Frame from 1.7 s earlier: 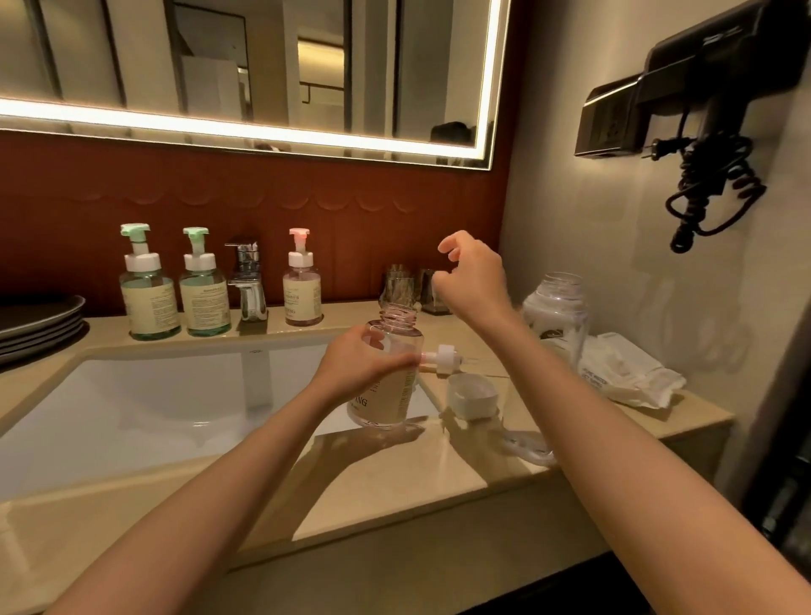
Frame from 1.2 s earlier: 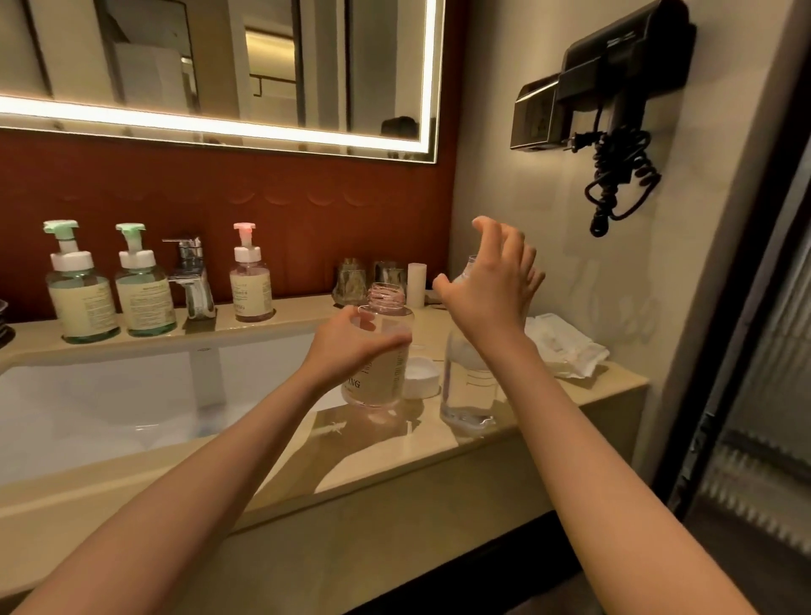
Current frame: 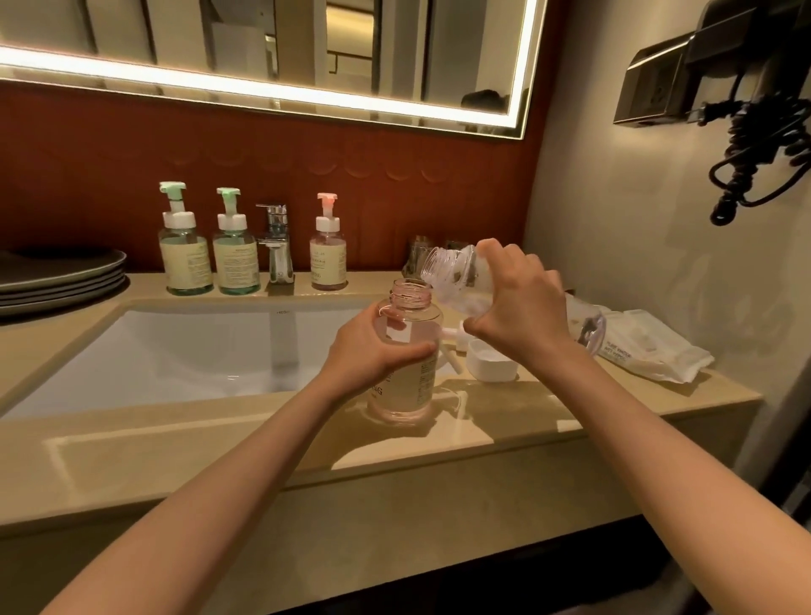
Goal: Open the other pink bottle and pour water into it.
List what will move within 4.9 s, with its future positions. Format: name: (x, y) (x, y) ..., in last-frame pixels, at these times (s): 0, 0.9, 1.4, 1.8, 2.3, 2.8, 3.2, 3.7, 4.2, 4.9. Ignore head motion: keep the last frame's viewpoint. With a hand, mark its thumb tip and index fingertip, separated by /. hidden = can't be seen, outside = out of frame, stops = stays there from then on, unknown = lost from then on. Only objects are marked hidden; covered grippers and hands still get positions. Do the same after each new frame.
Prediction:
tall clear plastic water bottle: (513, 302) (521, 282) (521, 281) (521, 279) stops
right hand: (469, 315)/(476, 258) (494, 294)/(473, 236) (490, 293)/(471, 234) stops

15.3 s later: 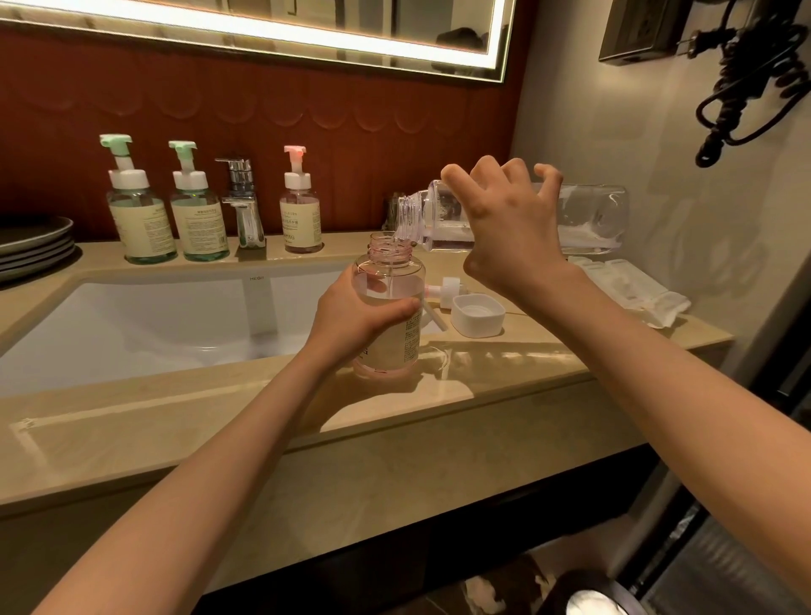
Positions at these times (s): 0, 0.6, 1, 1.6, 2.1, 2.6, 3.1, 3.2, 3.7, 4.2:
tall clear plastic water bottle: (512, 217) (512, 214) (512, 213) (513, 211) (512, 209) (512, 208) (511, 205) (512, 205) (512, 202) (513, 198)
right hand: (477, 239)/(444, 168) (478, 234)/(442, 165) (483, 234)/(442, 166) (483, 234)/(442, 166) (484, 231)/(440, 164) (482, 227)/(440, 163) (485, 225)/(441, 163) (484, 225)/(440, 163) (487, 222)/(439, 161) (487, 217)/(436, 158)

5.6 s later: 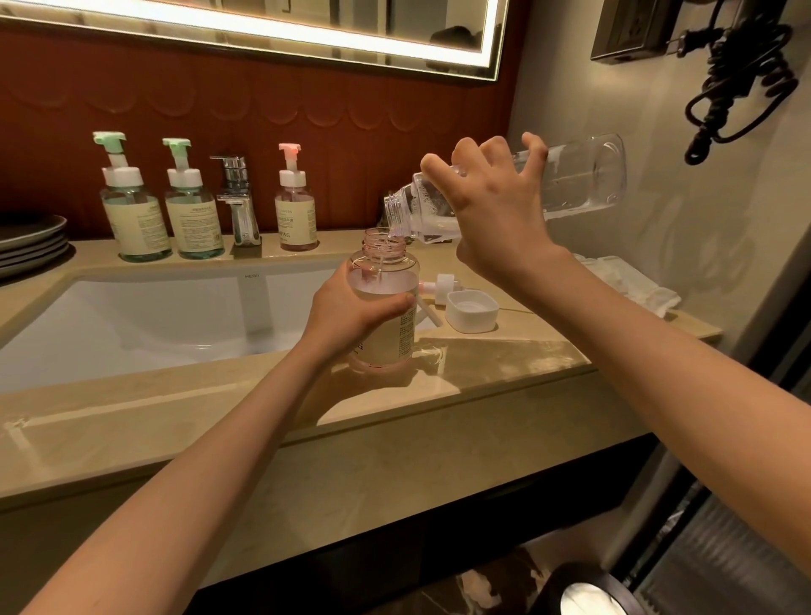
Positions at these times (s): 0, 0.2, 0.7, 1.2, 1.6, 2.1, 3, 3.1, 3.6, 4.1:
pink translucent soap bottle: (383, 306) (383, 305) (383, 306) (382, 306) (382, 306) (382, 306) (382, 307) (383, 306) (385, 309) (421, 308)
tall clear plastic water bottle: (504, 189) (504, 188) (504, 181) (504, 173) (502, 164) (498, 155) (496, 152) (497, 153) (492, 228) (528, 253)
left hand: (411, 291)/(370, 251) (416, 295)/(373, 253) (419, 296)/(373, 254) (416, 296)/(377, 255) (416, 297)/(379, 257) (417, 298)/(384, 258) (415, 297)/(384, 259) (413, 296)/(383, 260) (422, 294)/(379, 257) (456, 292)/(412, 260)
right hand: (474, 207)/(425, 150) (475, 206)/(425, 151) (473, 200)/(421, 150) (472, 196)/(422, 150) (464, 188)/(411, 146) (456, 181)/(403, 144) (452, 183)/(401, 144) (453, 184)/(401, 143) (465, 237)/(439, 176) (494, 262)/(528, 201)

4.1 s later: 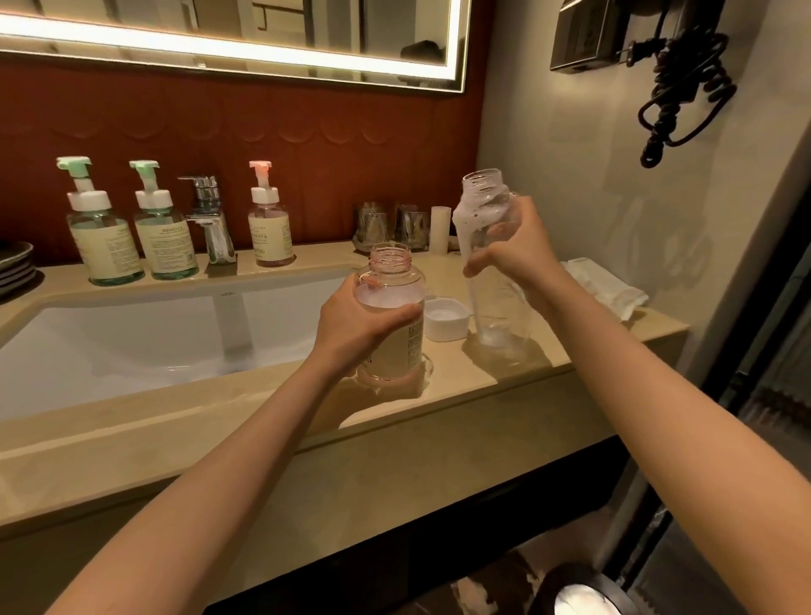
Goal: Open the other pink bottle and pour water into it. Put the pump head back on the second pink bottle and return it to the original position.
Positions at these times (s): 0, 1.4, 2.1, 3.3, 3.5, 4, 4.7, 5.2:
pink translucent soap bottle: (389, 320) (337, 314) (333, 313) (335, 319) stops
tall clear plastic water bottle: (493, 260) (511, 254) stops
pink and white pump head with tube: hidden (397, 297) (409, 265) (353, 104) (337, 171) (324, 234) (330, 248) (332, 248)
left hand: (422, 302)/(379, 272) (363, 293)/(325, 266) (358, 292)/(321, 265) (361, 296)/(324, 269) stops
right hand: (458, 271)/(488, 210) (390, 301)/(396, 279) (378, 278)/(388, 261) (353, 74)/(366, 77) (331, 149)/(343, 153) (320, 212)/(323, 208) (312, 258)/(330, 225) (306, 243)/(319, 234)

